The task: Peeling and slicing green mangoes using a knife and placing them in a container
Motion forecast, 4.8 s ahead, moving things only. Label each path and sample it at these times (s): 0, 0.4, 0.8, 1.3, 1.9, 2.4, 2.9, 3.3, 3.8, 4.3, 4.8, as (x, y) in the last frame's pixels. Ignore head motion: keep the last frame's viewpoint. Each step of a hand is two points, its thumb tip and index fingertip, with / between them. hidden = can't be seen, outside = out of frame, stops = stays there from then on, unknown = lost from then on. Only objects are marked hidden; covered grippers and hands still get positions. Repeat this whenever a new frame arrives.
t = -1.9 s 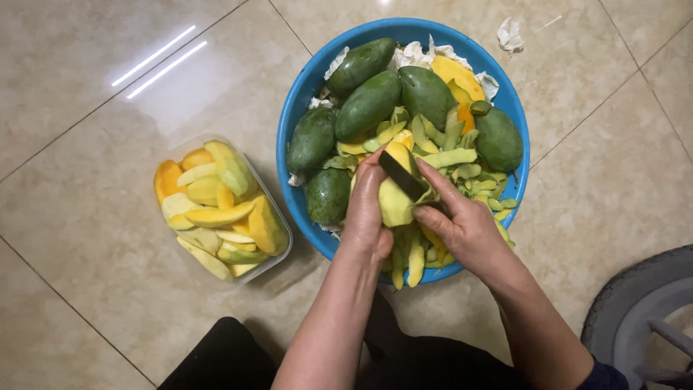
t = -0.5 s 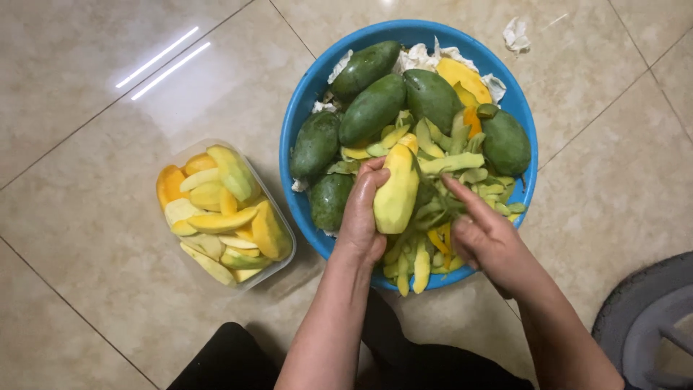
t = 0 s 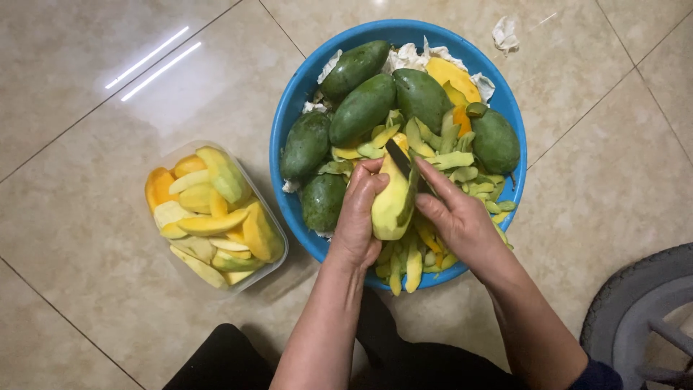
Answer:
mango being peeled and sliced: (393, 195) (386, 209) (383, 199) (390, 196) (391, 192) (403, 197) (394, 203) (395, 213) (394, 223) (378, 204) (373, 197)
dark-bladed knife: (424, 188) (414, 175) (438, 204) (474, 234) (439, 258) (433, 245) (428, 231) (423, 215) (442, 227) (454, 245) (430, 263)
left hand: (382, 176)/(381, 162) (376, 184)/(389, 175) (376, 179)/(384, 166) (379, 178)/(389, 154) (370, 172)/(392, 170) (388, 179)/(392, 160) (377, 176)/(382, 164) (384, 189)/(379, 175) (387, 198)/(393, 189) (359, 181)/(378, 178) (355, 176)/(376, 180)
right hand: (414, 195)/(413, 155) (414, 169)/(399, 155) (441, 215)/(437, 173) (463, 204)/(454, 165) (431, 283)/(441, 218) (426, 264)/(437, 204) (426, 248)/(429, 188) (412, 223)/(414, 177) (425, 201)/(410, 171) (458, 212)/(420, 207) (410, 279)/(417, 219)

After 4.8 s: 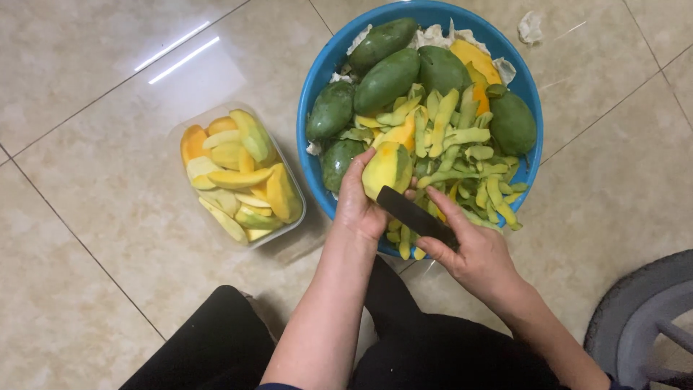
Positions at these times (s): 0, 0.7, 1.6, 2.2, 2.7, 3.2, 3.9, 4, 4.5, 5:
mango being peeled and sliced: (387, 171) (391, 182) (397, 184) (400, 207) (397, 231) (405, 245) (441, 184) (446, 189) (421, 178) (336, 172)
dark-bladed knife: (437, 231) (427, 185) (459, 192) (459, 215) (446, 225) (464, 196) (468, 189) (472, 193) (461, 174) (380, 236)
left hand: (371, 149)/(391, 156) (383, 156)/(391, 154) (390, 173)/(393, 152) (397, 203)/(402, 174) (392, 229)/(413, 199) (389, 237)/(424, 218) (435, 153)/(432, 135) (418, 154)/(419, 118) (398, 139)/(429, 126) (314, 150)/(322, 130)
right hand: (417, 245)/(428, 190) (411, 190)/(416, 146) (471, 152)/(456, 206) (447, 236)/(460, 167) (433, 245)/(436, 169) (460, 192)/(455, 151) (454, 191)/(467, 143) (470, 192)/(467, 154) (443, 190)/(454, 118) (382, 262)/(365, 185)

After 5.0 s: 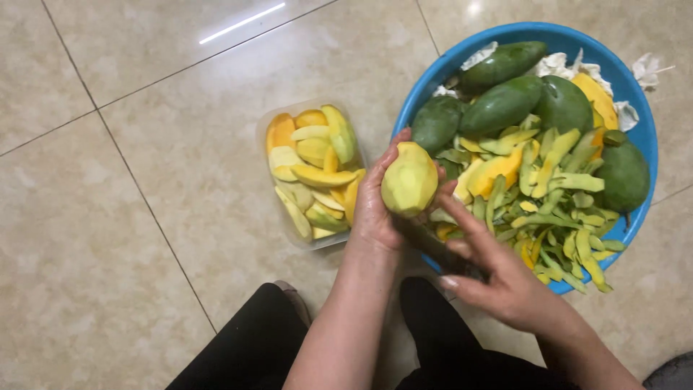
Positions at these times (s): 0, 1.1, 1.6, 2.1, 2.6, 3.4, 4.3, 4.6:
mango being peeled and sliced: (409, 179) (379, 176) (391, 182) (384, 185) (374, 188) (387, 189) (390, 207) (393, 209)
dark-bladed knife: (449, 258) (417, 218) (421, 208) (413, 201) (407, 188) (425, 186) (432, 188) (440, 189)
left hand: (393, 153)/(403, 133) (360, 153)/(370, 127) (354, 148)/(366, 123) (348, 151)/(372, 134) (353, 153)/(378, 134) (362, 166)/(383, 131) (375, 203)/(407, 165) (376, 204)/(401, 177)
right hand: (447, 286)/(442, 201) (404, 242)/(402, 175) (408, 236)/(406, 162) (406, 223)/(394, 155) (407, 212)/(394, 147) (420, 213)/(414, 140) (432, 219)/(414, 176) (445, 218)/(424, 170)

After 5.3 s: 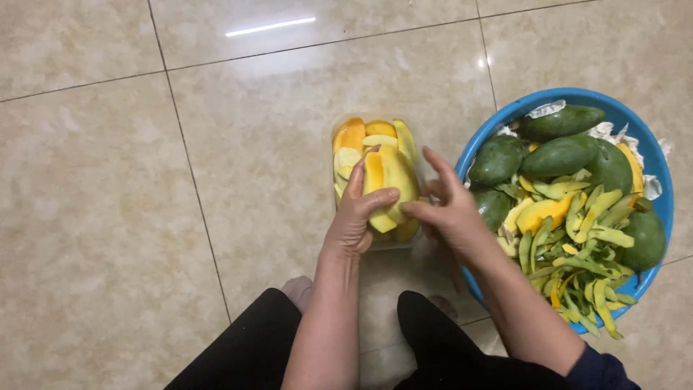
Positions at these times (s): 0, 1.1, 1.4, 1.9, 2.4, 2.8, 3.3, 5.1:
mango being peeled and sliced: (388, 187) (367, 166) (374, 167) (385, 176) (390, 180) (392, 187) (397, 206) (382, 169)
dark-bladed knife: (431, 203) (430, 242) (434, 233) (424, 205) (432, 198) (431, 185) (431, 165) hidden
left hand: (401, 196)/(375, 147) (338, 143)/(349, 125) (347, 144)/(351, 127) (359, 148)/(369, 131) (368, 152)/(385, 136) (375, 158)/(396, 145) (387, 167)/(408, 168) (372, 142)/(387, 113)
right hand: (400, 207)/(425, 146) (422, 263)/(425, 197) (425, 254)/(429, 191) (407, 221)/(406, 164) (422, 218)/(416, 161) (416, 207)/(410, 151) (422, 186)/(416, 146) unknown

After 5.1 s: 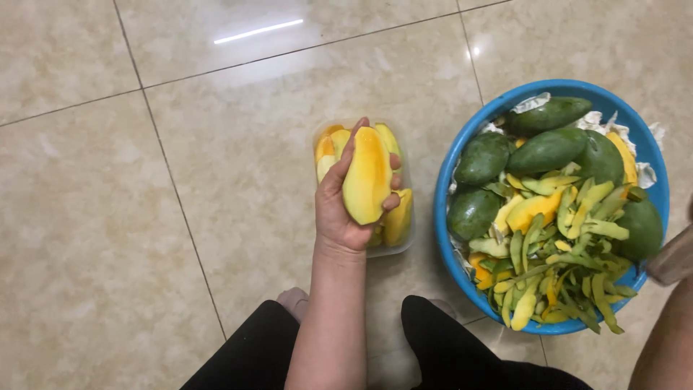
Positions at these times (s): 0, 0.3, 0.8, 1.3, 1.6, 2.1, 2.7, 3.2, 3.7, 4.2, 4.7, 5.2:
mango being peeled and sliced: (366, 175) (413, 180) (456, 194) (455, 196) (451, 189) (458, 195) (445, 196) (428, 204) (411, 206) (395, 194) (370, 170) (378, 167)
dark-bladed knife: hidden (605, 242) (491, 267) (490, 260) (487, 251) (483, 223) (481, 213) (457, 188) (442, 193) (450, 162) (426, 184) (463, 178)
left hand: (351, 150)/(366, 118) (396, 152)/(415, 132) (447, 164)/(468, 162) (441, 177)/(464, 174) (436, 172)/(457, 170) (442, 175)/(459, 164) (433, 175)/(455, 168) (415, 177)/(432, 193) (414, 209)/(424, 194) (401, 201)/(400, 168) (396, 183)/(361, 146) (351, 158)/(369, 142)

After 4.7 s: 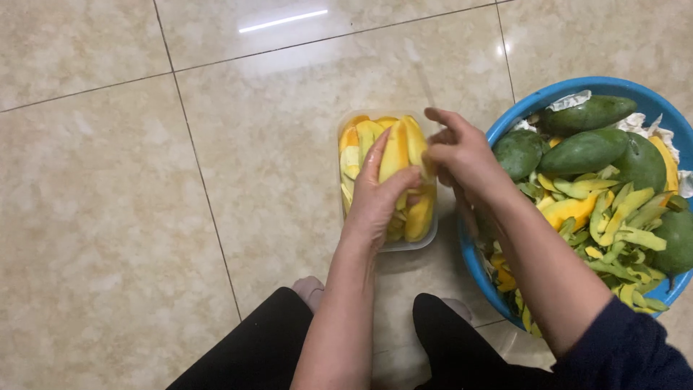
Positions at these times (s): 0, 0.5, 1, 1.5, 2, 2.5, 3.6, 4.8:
mango being peeled and sliced: (396, 160) (404, 158) (459, 159) (485, 169) (495, 175) (494, 174) (580, 249) (583, 236)
dark-bladed knife: (453, 179) (495, 174) (482, 235) (497, 229) (508, 236) (506, 233) (583, 306) (584, 294)
left hand: (423, 174)/(388, 135) (377, 147)/(397, 131) (452, 137)/(445, 114) (478, 132)/(489, 138) (487, 137)/(499, 146) (486, 138)/(493, 142) (612, 197)/(599, 196) (595, 170)/(588, 176)
right hand: (429, 157)/(429, 113) (486, 157)/(487, 112) (475, 260)/(478, 179) (490, 253)/(501, 181) (501, 261)/(508, 188) (491, 253)/(509, 181) (555, 319)/(606, 253) (575, 288)/(599, 222)

